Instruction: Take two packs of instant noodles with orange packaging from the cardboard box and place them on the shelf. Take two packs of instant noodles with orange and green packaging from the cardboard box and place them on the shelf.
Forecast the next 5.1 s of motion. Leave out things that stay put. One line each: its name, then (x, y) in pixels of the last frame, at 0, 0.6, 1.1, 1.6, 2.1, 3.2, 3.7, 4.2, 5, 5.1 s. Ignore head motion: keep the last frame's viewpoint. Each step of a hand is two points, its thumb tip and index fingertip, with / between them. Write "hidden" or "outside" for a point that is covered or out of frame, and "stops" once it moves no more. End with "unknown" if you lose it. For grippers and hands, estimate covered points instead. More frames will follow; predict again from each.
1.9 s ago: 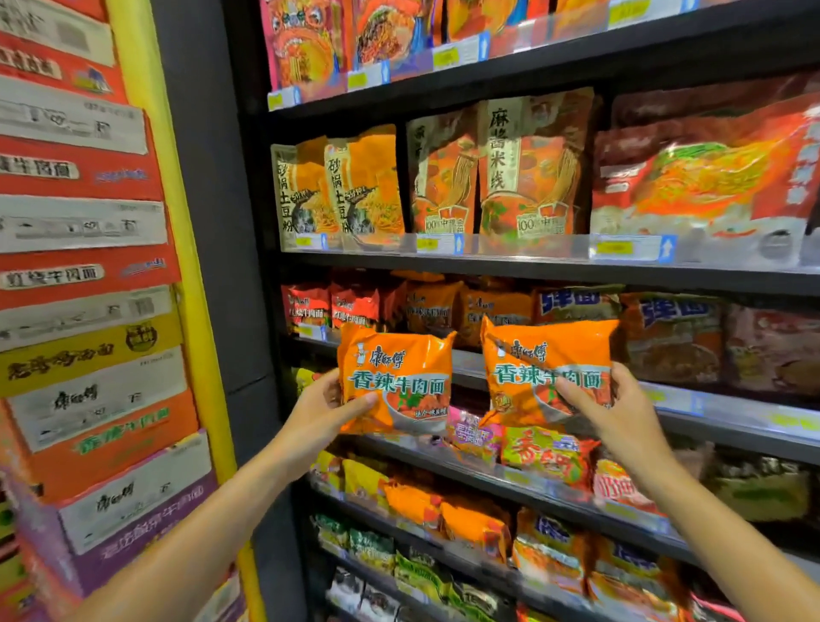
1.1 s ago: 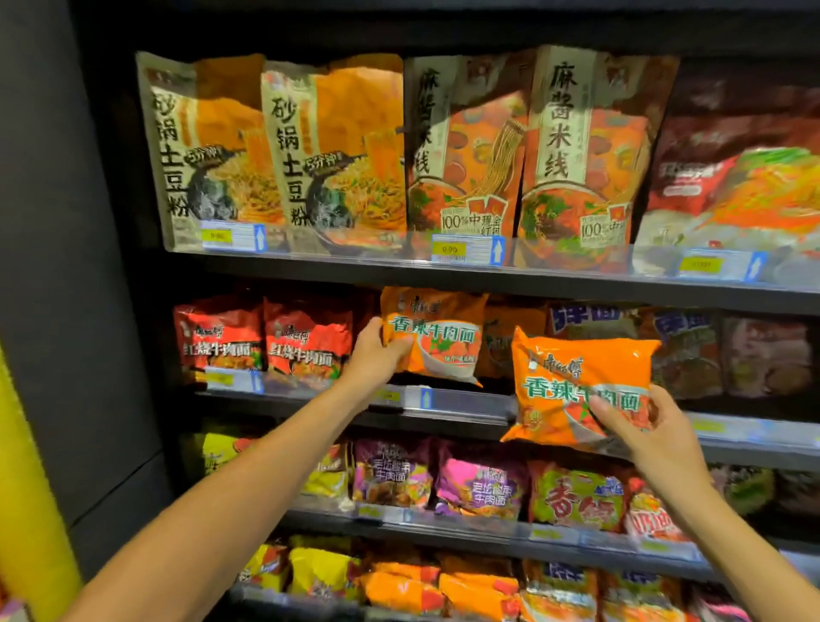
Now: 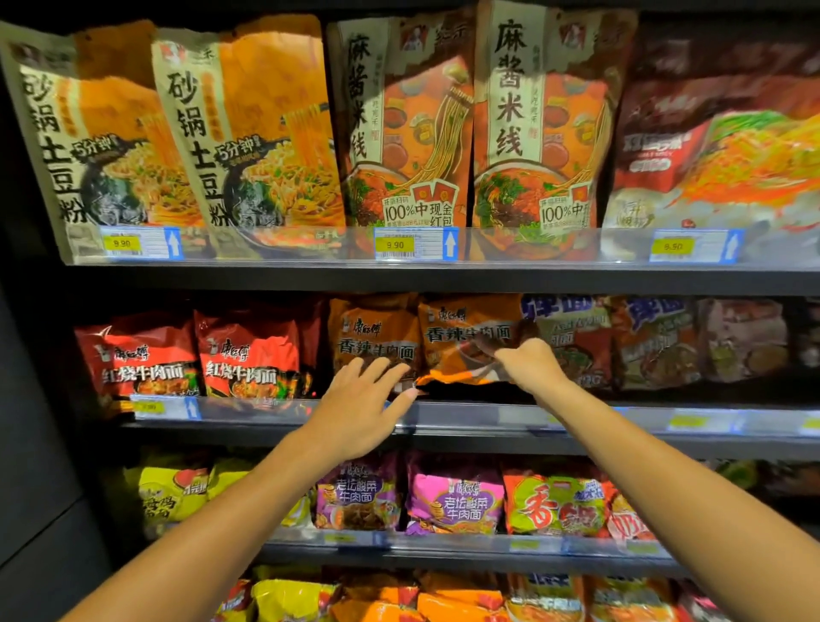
left hand: (413, 393)/(404, 362) (417, 401)/(404, 367) (595, 527)/(581, 472) outside unknown
right hand: (491, 351)/(510, 371) (475, 363)/(525, 393) (655, 532)/(681, 470) outside unknown

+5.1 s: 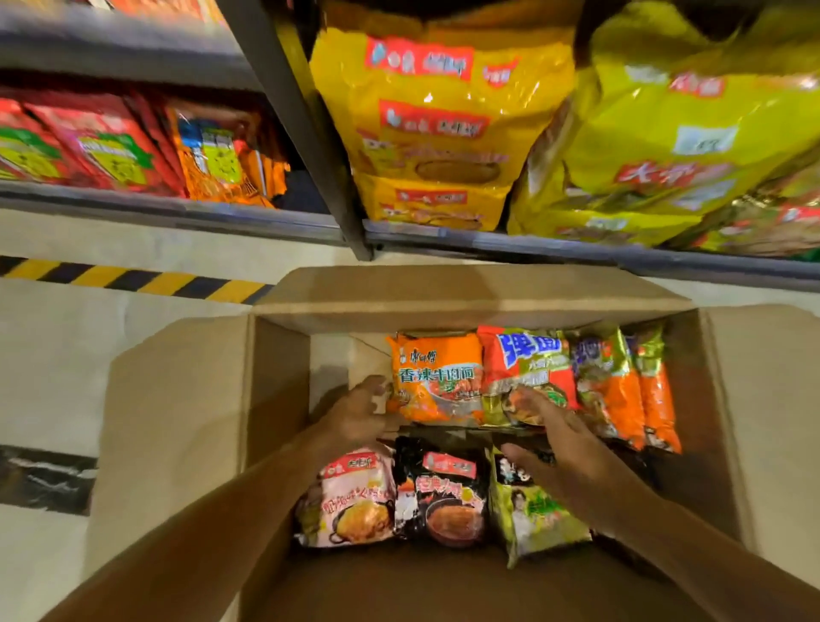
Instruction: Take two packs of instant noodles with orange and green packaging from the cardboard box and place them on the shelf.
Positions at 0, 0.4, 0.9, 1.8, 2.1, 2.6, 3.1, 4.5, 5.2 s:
orange noodle pack: (437, 378) (438, 378) (400, 382) (335, 377) (336, 381) (318, 383) hidden hidden hidden
orange noodle pack: hidden hidden (455, 375) (427, 376) (424, 378) (429, 390) hidden hidden hidden
left hand: (400, 423)/(387, 383) (427, 401)/(415, 380) (388, 405)/(379, 373) (328, 391)/(311, 377) (331, 394)/(315, 380) (310, 401)/(294, 372) unknown
right hand: (506, 444)/(521, 380) (490, 441)/(503, 382) (484, 432)/(486, 382) (429, 382)/(466, 374) (422, 370)/(453, 370) (443, 383)/(469, 381) unknown

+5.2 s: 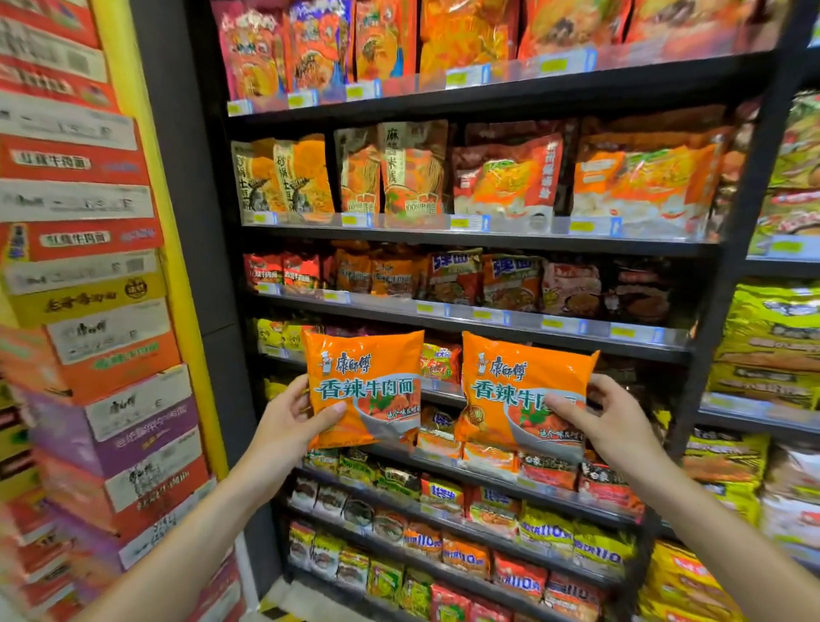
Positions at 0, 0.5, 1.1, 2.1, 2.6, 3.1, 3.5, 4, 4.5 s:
orange noodle pack: (364, 387) (351, 345) (344, 304) (370, 285) (358, 279) (355, 282) (355, 282) (355, 282) hidden
orange noodle pack: (525, 396) (460, 338) (420, 294) (400, 274) (397, 270) (384, 275) (382, 277) (382, 277) hidden
left hand: (346, 404)/(337, 374) (334, 348)/(329, 329) (327, 300)/(326, 288) (340, 276)/(337, 266) (357, 288)/(362, 283) (355, 290)/(361, 288) (360, 294)/(367, 286) (429, 340)/(443, 332) (561, 470)/(585, 454)
right hand: (550, 400)/(562, 381) (478, 342)/(488, 332) (431, 294)/(448, 290) (414, 276)/(425, 274) (408, 269)/(414, 278) (397, 280)/(407, 286) (403, 283)/(424, 283) (458, 347)/(486, 326) (628, 527)/(687, 498)

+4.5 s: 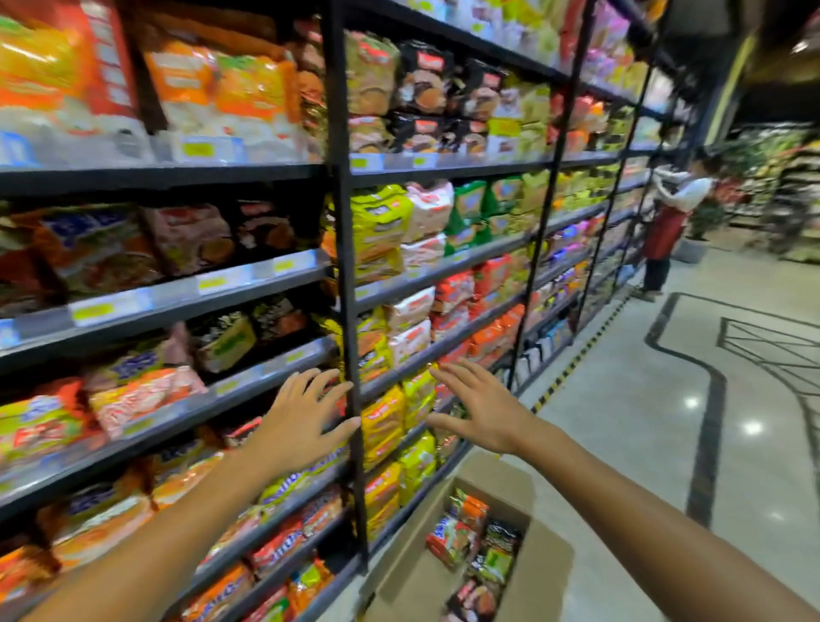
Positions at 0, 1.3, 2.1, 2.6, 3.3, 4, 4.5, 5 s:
red-orange and green noodle pack: (451, 539) (451, 539) (451, 539) (451, 539) (451, 539) (455, 540) (446, 530) (413, 478)
orange and green noodle pack: (466, 510) (466, 510) (466, 510) (466, 510) (466, 510) (468, 512) (469, 497) (452, 445)
left hand: (357, 418)/(347, 391) (470, 397)/(445, 402) (470, 473)/(453, 483) (459, 536)/(449, 533) (457, 552)/(448, 549) (455, 541)/(448, 550) (447, 533)/(436, 530) (415, 483)/(402, 479)
right hand: (428, 416)/(432, 367) (506, 404)/(497, 386) (499, 478)/(485, 465) (478, 516)/(469, 501) (466, 515)/(468, 505) (474, 513)/(472, 503) (477, 498)/(474, 492) (465, 444)/(455, 434)

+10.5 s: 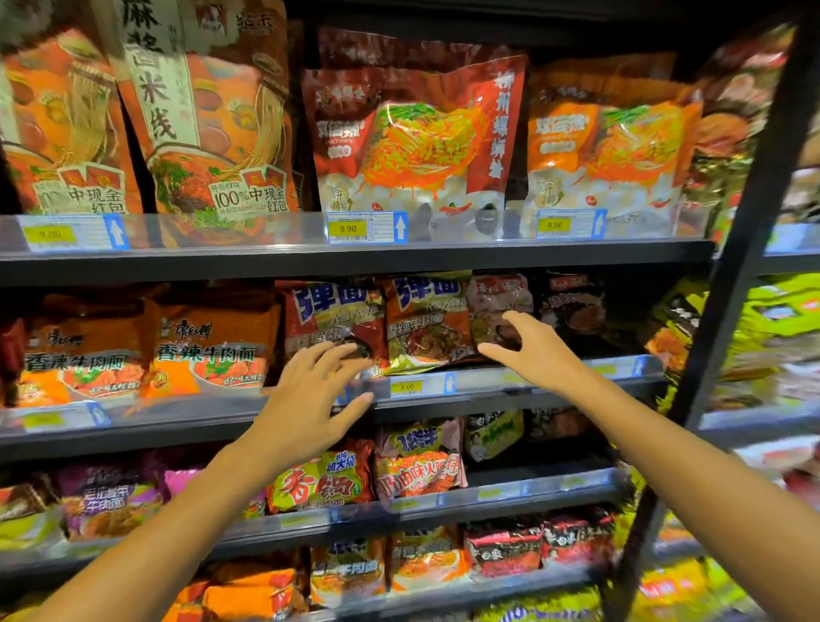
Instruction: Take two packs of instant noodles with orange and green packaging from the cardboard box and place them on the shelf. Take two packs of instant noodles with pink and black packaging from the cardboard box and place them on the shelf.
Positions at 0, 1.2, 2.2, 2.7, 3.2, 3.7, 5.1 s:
left hand: (368, 395)/(367, 365) outside outside outside outside outside outside
right hand: (480, 346)/(501, 316) outside outside outside outside outside outside

